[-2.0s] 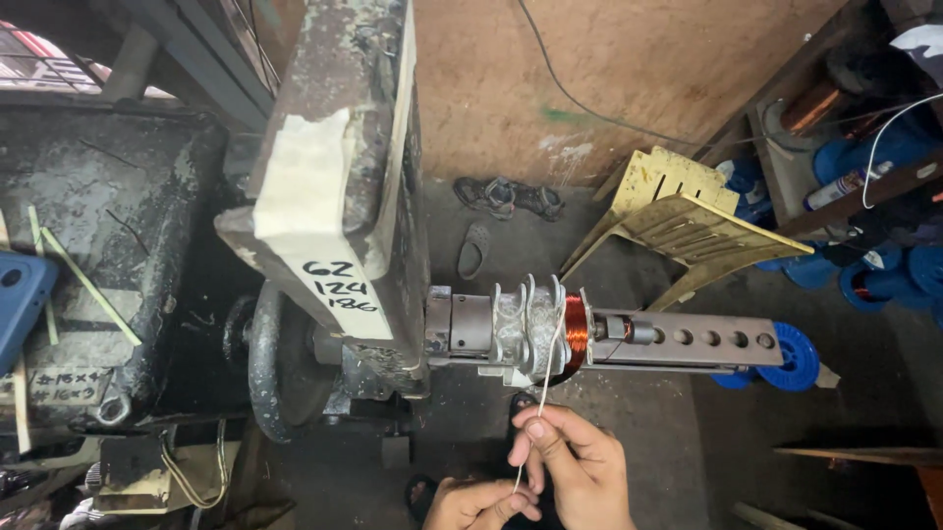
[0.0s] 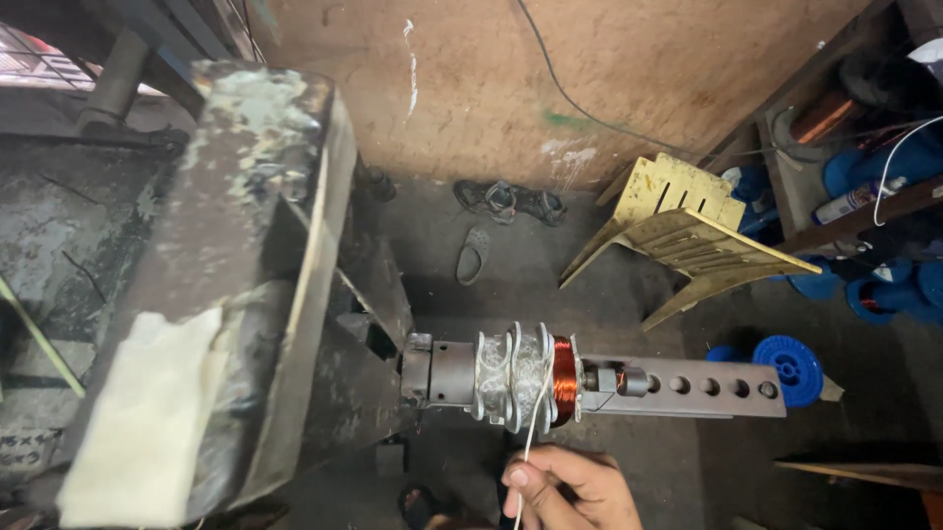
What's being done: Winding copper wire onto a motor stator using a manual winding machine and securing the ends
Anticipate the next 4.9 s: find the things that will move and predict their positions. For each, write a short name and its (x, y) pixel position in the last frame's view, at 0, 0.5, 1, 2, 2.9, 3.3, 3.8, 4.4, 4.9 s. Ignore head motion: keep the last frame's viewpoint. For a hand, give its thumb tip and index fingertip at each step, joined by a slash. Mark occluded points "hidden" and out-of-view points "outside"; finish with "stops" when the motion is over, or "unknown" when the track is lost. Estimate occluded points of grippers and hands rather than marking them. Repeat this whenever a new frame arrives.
white wire insulation sleeve: (533, 420) (526, 403) (519, 387) (559, 305) (536, 326) (547, 321) (512, 342) (555, 349) (543, 356)
right hand: (508, 466)/(506, 497) (598, 317)/(568, 313) (600, 317)/(560, 311) (567, 429)/(546, 263) (544, 396)/(529, 285) (552, 400)/(547, 285) (634, 381)/(569, 300) (585, 285)/(556, 292) (550, 318)/(544, 332)

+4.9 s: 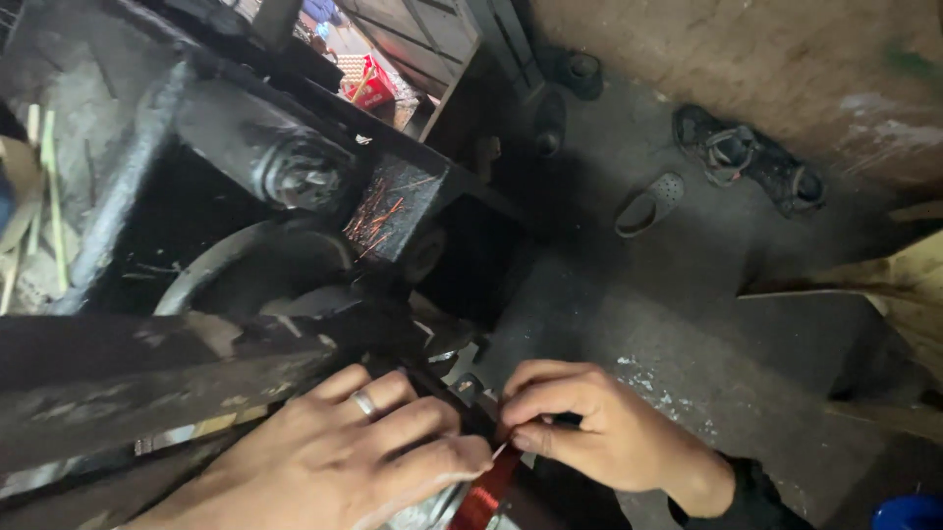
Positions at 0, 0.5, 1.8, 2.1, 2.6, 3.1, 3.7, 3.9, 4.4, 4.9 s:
white wire insulation sleeve: (449, 480) (430, 499) outside outside outside outside outside outside (456, 528) (463, 507)
left hand: (429, 481)/(480, 449) outside/(496, 447) outside/(489, 465) outside/(480, 473) outside/(477, 482) outside/(475, 485) outside/(464, 503) outside/(449, 525) outside/(480, 485) outside/(461, 473)
right hand: (507, 434)/(499, 436) (499, 450)/(512, 455) outside outside outside outside outside outside/(389, 519) (566, 428)/(552, 428) outside/(450, 461)

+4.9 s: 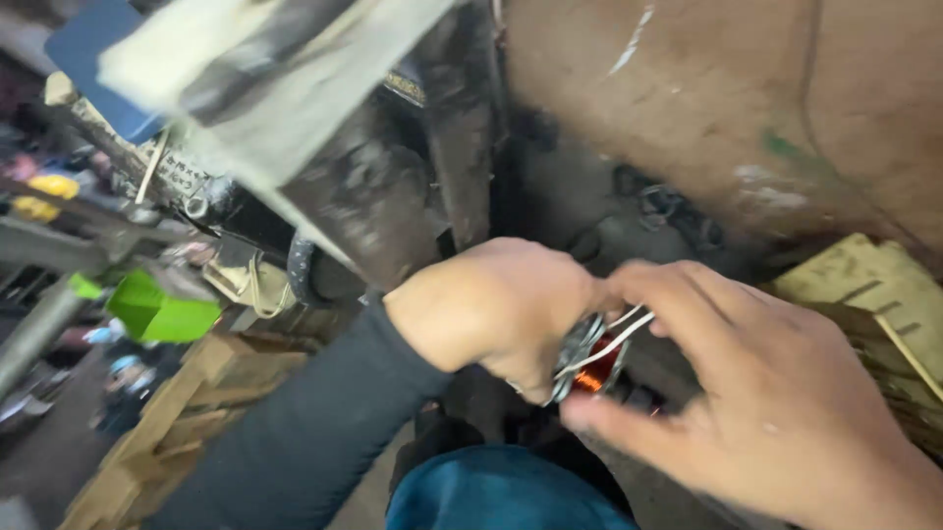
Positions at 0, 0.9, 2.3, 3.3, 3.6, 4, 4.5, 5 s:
white wire insulation sleeve: (607, 346) (593, 312) (570, 352) (572, 359) (576, 385) (554, 359) (585, 351) (553, 357)
left hand: (540, 400)/(592, 333) (517, 390)/(582, 337) (520, 391)/(575, 336) stops
right hand: (589, 397)/(623, 287) (515, 396)/(500, 389) (587, 372)/(608, 362) (579, 356)/(624, 390) (573, 351)/(589, 411) (618, 371)/(599, 360) (578, 356)/(585, 392) (577, 351)/(579, 349)

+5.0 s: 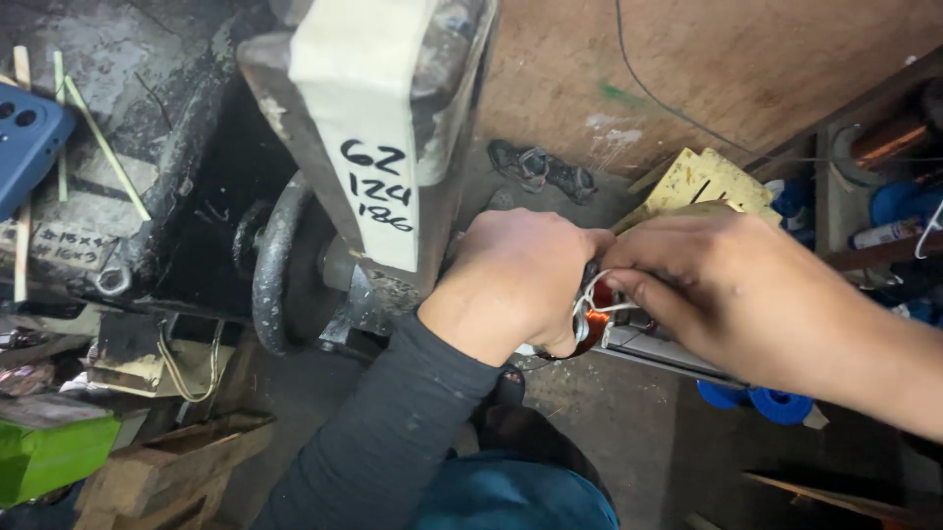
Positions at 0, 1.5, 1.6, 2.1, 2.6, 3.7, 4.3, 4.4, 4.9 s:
white wire insulation sleeve: (592, 296) (587, 295) (592, 286) (591, 286) (608, 282) (607, 299) (592, 291) (609, 299) (595, 292)
right hand: (614, 281)/(610, 280) (644, 306)/(626, 293) (644, 317)/(633, 303) (620, 318)/(603, 288) (594, 292)/(624, 315) (606, 283)/(628, 317) (616, 297)/(637, 311) (602, 288)/(608, 323) (633, 289)/(632, 285)

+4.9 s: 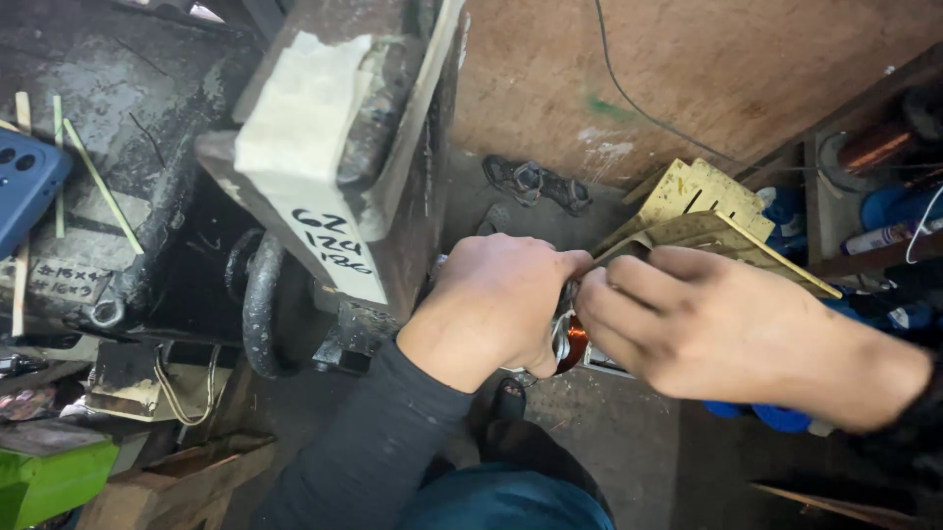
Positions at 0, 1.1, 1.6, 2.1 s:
white wire insulation sleeve: (569, 312) (583, 287) (591, 314) (591, 314)
left hand: (539, 364)/(576, 286) (542, 366)/(578, 283) (514, 419)/(541, 378) (308, 417)/(300, 346)
right hand: (605, 309)/(605, 304) (620, 331)/(610, 326) (564, 416)/(564, 409) (523, 402)/(516, 430)

